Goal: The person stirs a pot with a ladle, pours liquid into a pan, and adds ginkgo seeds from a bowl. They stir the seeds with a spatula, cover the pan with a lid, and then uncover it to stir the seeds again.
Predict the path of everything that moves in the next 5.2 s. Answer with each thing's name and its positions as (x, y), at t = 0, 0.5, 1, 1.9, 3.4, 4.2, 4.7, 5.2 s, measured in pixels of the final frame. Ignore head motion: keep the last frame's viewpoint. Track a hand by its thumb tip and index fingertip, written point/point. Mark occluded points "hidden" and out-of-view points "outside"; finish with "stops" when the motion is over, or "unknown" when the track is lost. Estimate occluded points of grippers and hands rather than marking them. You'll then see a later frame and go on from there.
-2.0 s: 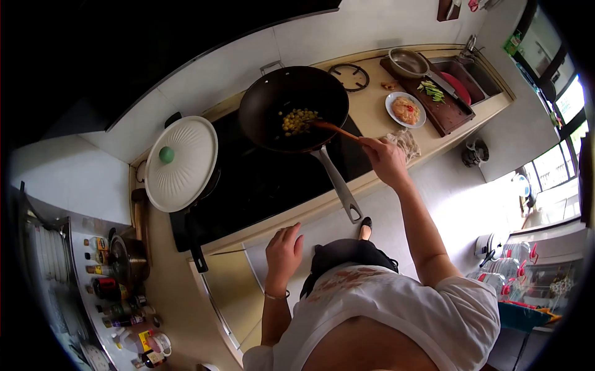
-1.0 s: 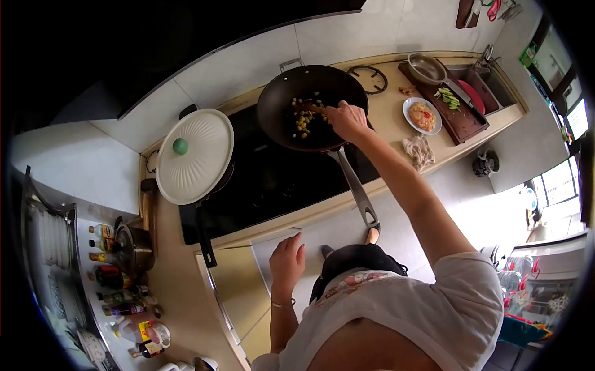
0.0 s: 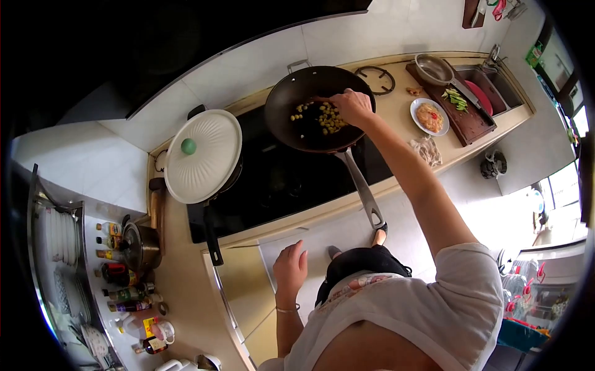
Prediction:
wooden spatula: (324, 99) (323, 109) (343, 105) (345, 131) (373, 101) (360, 106) (363, 113) (365, 112)
left hand: (305, 253)/(302, 242) (312, 245)/(309, 235) (310, 249)/(306, 238) (310, 249)/(307, 237) (318, 245)/(315, 235) (316, 246)/(313, 235) (313, 248)/(311, 237) (317, 245)/(315, 234)
right hand: (340, 105)/(333, 100) (343, 110)/(336, 108) (360, 108)/(356, 105) (356, 134)/(353, 131) (393, 101)/(387, 102) (377, 112)/(373, 111) (381, 120)/(377, 119) (385, 122)/(381, 119)

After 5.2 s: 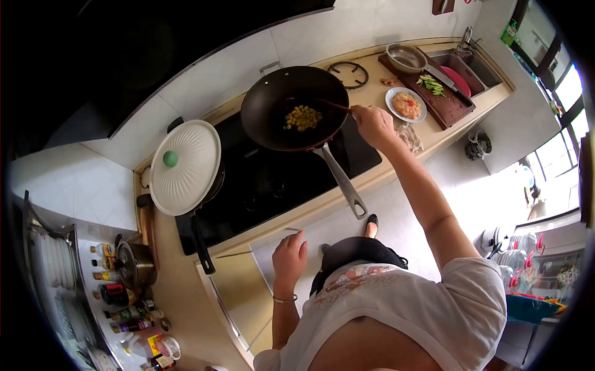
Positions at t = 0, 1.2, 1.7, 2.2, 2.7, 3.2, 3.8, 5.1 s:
wooden spatula: (337, 106) (336, 112) (350, 112) (354, 110) (352, 109) (355, 108) (354, 106) (349, 107)
left hand: (305, 243)/(302, 232) (316, 244)/(313, 233) (342, 208)/(356, 201) (350, 192)/(358, 189) (344, 195)/(354, 192) (351, 197)/(329, 188) stops
right hand: (358, 113)/(354, 111) (369, 136)/(366, 127) (386, 136)/(381, 128) (388, 128)/(384, 121) (388, 126)/(383, 120) (386, 127)/(378, 117) stops

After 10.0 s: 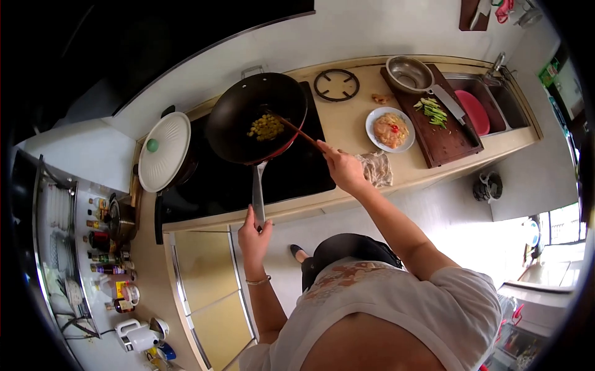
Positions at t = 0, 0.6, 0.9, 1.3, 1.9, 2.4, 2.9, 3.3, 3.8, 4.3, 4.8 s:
wooden spatula: (297, 131) (293, 128) (293, 128) (293, 128) (292, 128) (291, 128) (290, 128) (292, 127) (291, 126) (274, 124) (275, 125)
right hand: (325, 155)/(319, 142) (326, 155)/(320, 141) (328, 156)/(321, 143) (326, 155)/(320, 142) (327, 155)/(320, 143) (327, 155)/(320, 142) (327, 154)/(320, 142) (325, 153)/(319, 141) (321, 148)/(315, 135) (297, 131)/(290, 124) (298, 132)/(289, 124)

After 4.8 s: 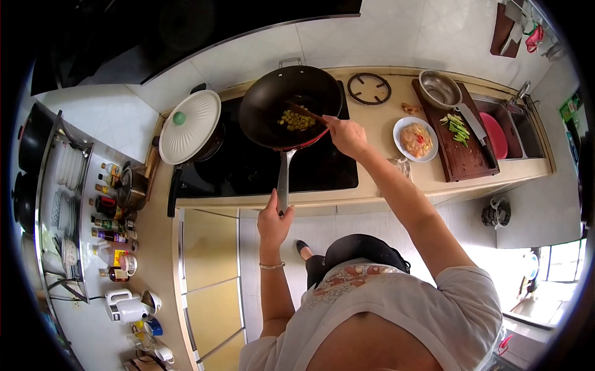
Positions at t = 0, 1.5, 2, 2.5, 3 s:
wooden spatula: (311, 115) (423, 135) (466, 150) (458, 149) (461, 145)
black wok with long metal handle: (290, 109) (304, 105) stops
right hand: (332, 126)/(325, 117) (439, 166)/(433, 156) (470, 177)/(468, 169) (460, 169)/(464, 164) (462, 171)/(468, 167)

